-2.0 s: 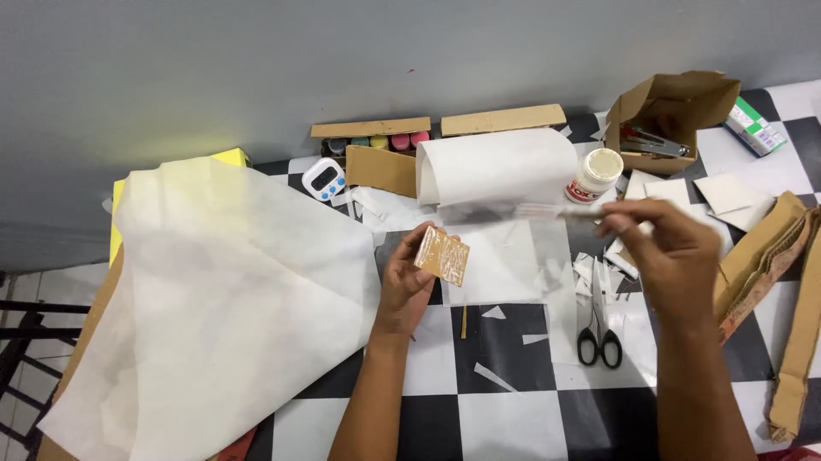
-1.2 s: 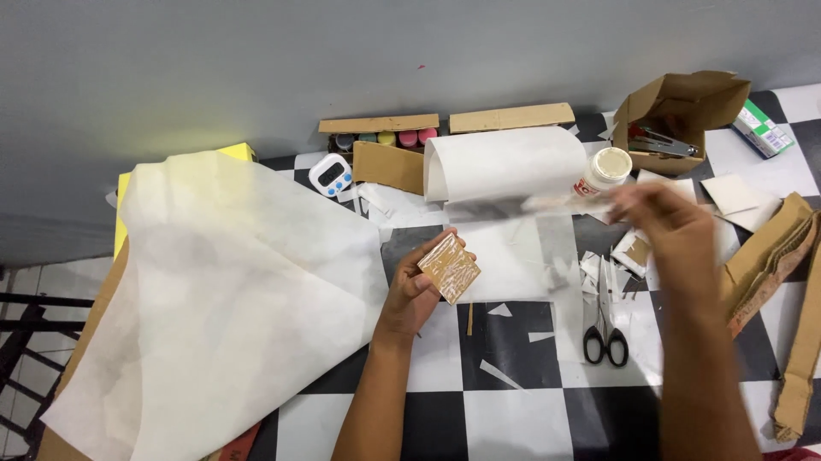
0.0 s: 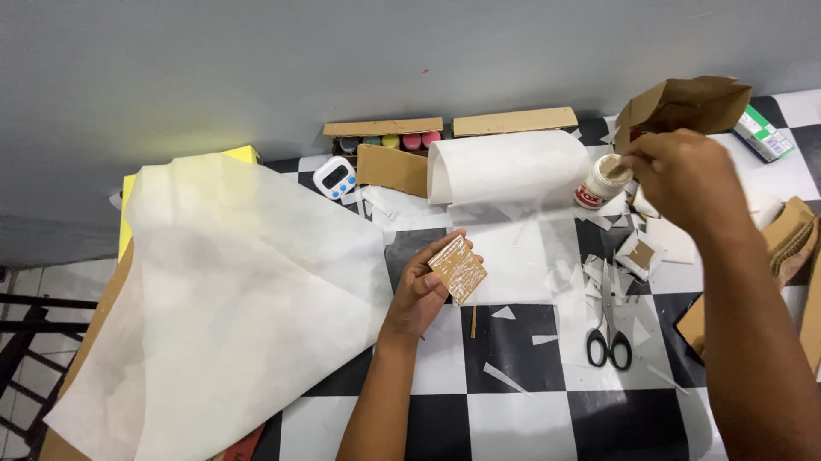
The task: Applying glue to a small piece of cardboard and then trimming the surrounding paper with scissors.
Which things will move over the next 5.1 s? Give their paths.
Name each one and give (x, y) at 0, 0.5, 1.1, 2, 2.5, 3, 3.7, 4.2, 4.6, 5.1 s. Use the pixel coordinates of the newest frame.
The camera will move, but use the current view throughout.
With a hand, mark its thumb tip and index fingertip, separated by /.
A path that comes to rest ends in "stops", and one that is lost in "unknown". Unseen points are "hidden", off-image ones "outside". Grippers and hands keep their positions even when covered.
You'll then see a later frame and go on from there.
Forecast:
small cardboard square: (458, 269) (462, 262) (461, 250) (460, 246) (463, 247) (462, 247) (460, 249) (457, 247) (450, 244) (451, 241)
flat glue applicator stick: (620, 169) (611, 196) (491, 249) (489, 242) (486, 243) (484, 254) (487, 252) (484, 252) (488, 255) (492, 257)
left hand: (439, 276)/(460, 235) (446, 276)/(453, 231) (450, 269)/(447, 224) (452, 267)/(440, 221) (458, 268)/(441, 222) (458, 266)/(440, 223) (455, 264)/(440, 225) (452, 261)/(437, 224) (444, 257)/(430, 221) (446, 260)/(427, 221)
right hand: (628, 158)/(627, 156) (664, 183)/(662, 182) (527, 248)/(521, 240) (525, 245)/(518, 237) (519, 249)/(513, 240) (520, 255)/(512, 246) (522, 253)/(516, 244) stops

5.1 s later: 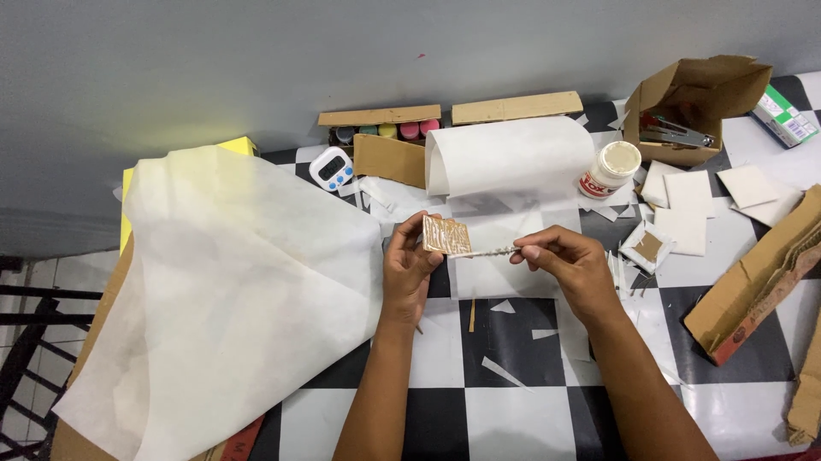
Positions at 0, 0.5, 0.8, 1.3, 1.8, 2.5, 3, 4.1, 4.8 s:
flat glue applicator stick: (488, 252) (483, 243) (481, 244) (481, 243) (489, 237) (496, 242) (497, 238) (488, 239) (488, 237)
left hand: (441, 256)/(422, 215) (446, 257)/(426, 217) (448, 259)/(428, 216) (453, 259)/(431, 216) (453, 261)/(435, 217) (441, 256)/(431, 215) (415, 254)/(418, 210) (427, 259)/(427, 213) (426, 260)/(428, 214)
right hand: (522, 249)/(516, 241) (520, 245)/(513, 236) (517, 244)/(510, 234) (517, 242)/(509, 234) (523, 236)/(515, 229) (531, 239)/(521, 232) (535, 239)/(528, 229) (523, 246)/(518, 236) (520, 247)/(519, 234)

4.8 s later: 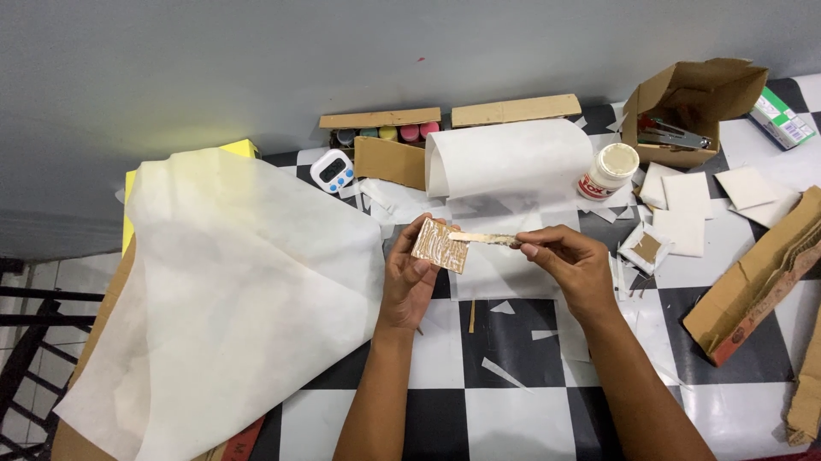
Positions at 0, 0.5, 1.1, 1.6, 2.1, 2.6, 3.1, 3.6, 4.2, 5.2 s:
small cardboard square: (441, 245) (443, 245) (452, 249) (458, 251) (438, 248) (429, 249) (434, 249) (457, 260) (470, 258) (473, 276)
flat glue applicator stick: (488, 238) (491, 238) (491, 236) (492, 250) (586, 189) (636, 157) (629, 159) (621, 161) stops
left hand: (427, 261)/(429, 215) (429, 263)/(429, 216) (440, 268)/(437, 221) (448, 269)/(444, 221) (416, 253)/(439, 216) (402, 246)/(435, 222) (411, 244)/(438, 218) (445, 251)/(454, 222) (461, 243)/(451, 231) (456, 259)/(457, 254)
right hand: (520, 248)/(519, 235) (524, 246)/(519, 236) (527, 242)/(521, 232) (528, 247)/(521, 239) (633, 201)/(629, 198) (654, 144)/(652, 141) (580, 197)/(601, 156) (459, 299)/(439, 228) (483, 282)/(477, 243) (486, 298)/(480, 255)

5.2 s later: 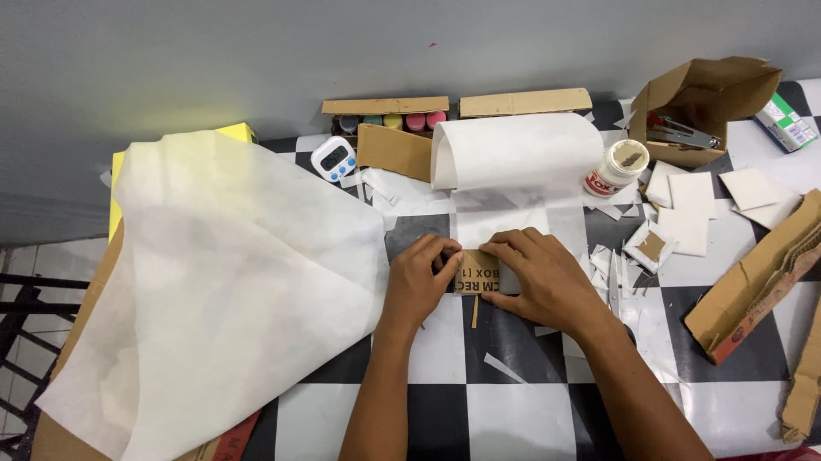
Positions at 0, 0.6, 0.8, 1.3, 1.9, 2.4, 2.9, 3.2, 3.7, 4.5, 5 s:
small cardboard square: (476, 271) (475, 273) (475, 271) (474, 271) (474, 271) (474, 272) (472, 272) (477, 273) (478, 269) (428, 244) (426, 243)
curled white paper sheet: (514, 188) (514, 188) (514, 188) (514, 188) (514, 188) (514, 188) (514, 188) (514, 188) (519, 190) (480, 185) (484, 185)
left hand: (459, 254)/(460, 250) (456, 256)/(459, 250) (457, 257)/(458, 251) (458, 256)/(457, 251) (462, 263)/(456, 253) (465, 264)/(462, 249) (451, 249)/(446, 241) (462, 252)/(458, 238) (488, 268)/(476, 243) (423, 237)/(417, 225) (438, 240)/(424, 226)
right hand: (488, 294)/(483, 250) (487, 294)/(482, 250) (486, 293)/(481, 251) (484, 293)/(480, 251) (485, 282)/(481, 246) (486, 283)/(482, 259) (489, 274)/(485, 244) (489, 275)/(487, 241) (490, 271)/(490, 222) (595, 268)/(597, 260) (593, 344)/(620, 328)

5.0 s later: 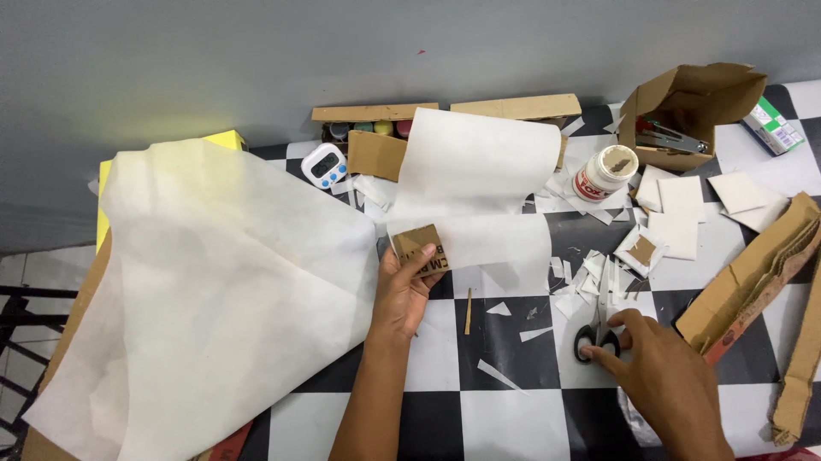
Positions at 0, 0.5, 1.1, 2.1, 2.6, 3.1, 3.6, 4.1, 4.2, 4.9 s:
black-handled scissors: (600, 320) (601, 324) (510, 332) (457, 311) (451, 305) (451, 299) (450, 299) (455, 298) stops
right hand: (587, 350)/(613, 333) (605, 353)/(609, 336) (518, 366)/(508, 333) (463, 334)/(456, 300) (461, 328)/(453, 295) (462, 328)/(455, 295) (461, 329)/(455, 296) (460, 329)/(459, 298) stops

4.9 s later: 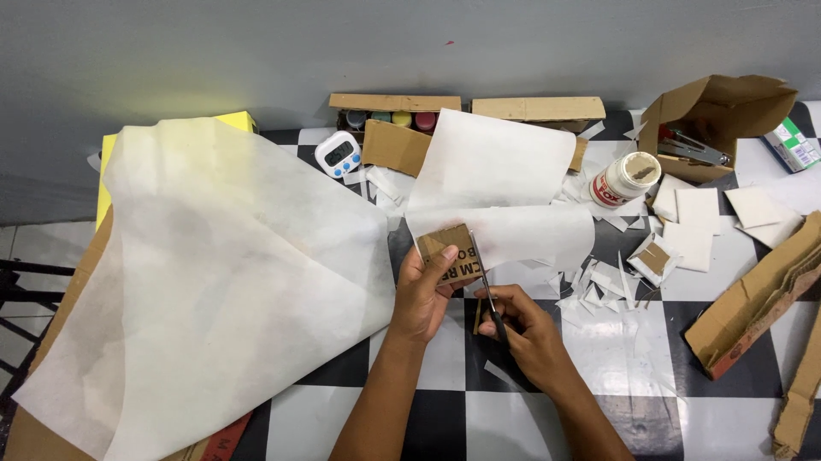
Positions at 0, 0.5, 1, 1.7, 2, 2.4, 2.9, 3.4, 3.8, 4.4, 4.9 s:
small cardboard square: (450, 255) (452, 257) (453, 258) (447, 257) (469, 272) (473, 275) (469, 279) (468, 274) (469, 277) (474, 284) (473, 285)
curled white paper sheet: (498, 196) (502, 201) (504, 201) (500, 201) (507, 216) (511, 217) (512, 219) (510, 217) stops
black-handled scissors: (490, 296) (491, 294) (491, 293) (528, 325) (585, 310) (582, 299) (567, 289) (552, 283) stops
left hand: (452, 250)/(454, 230) (454, 252)/(458, 231) (456, 253)/(459, 233) (452, 251)/(454, 234) (475, 267)/(477, 249) (481, 270)/(482, 258) (475, 273)/(478, 260) (475, 271)/(479, 245) (475, 274)/(477, 257) (480, 287)/(483, 270) (480, 289)/(481, 273)
right hand: (478, 324)/(478, 297) (479, 323)/(482, 293) (481, 322)/(485, 293) (534, 374)/(515, 328) (601, 357)/(571, 315) (603, 335)/(580, 312) (592, 326)/(560, 310) (575, 316)/(542, 302) (573, 323)/(537, 296) (594, 308)/(536, 306) (579, 321)/(538, 303)

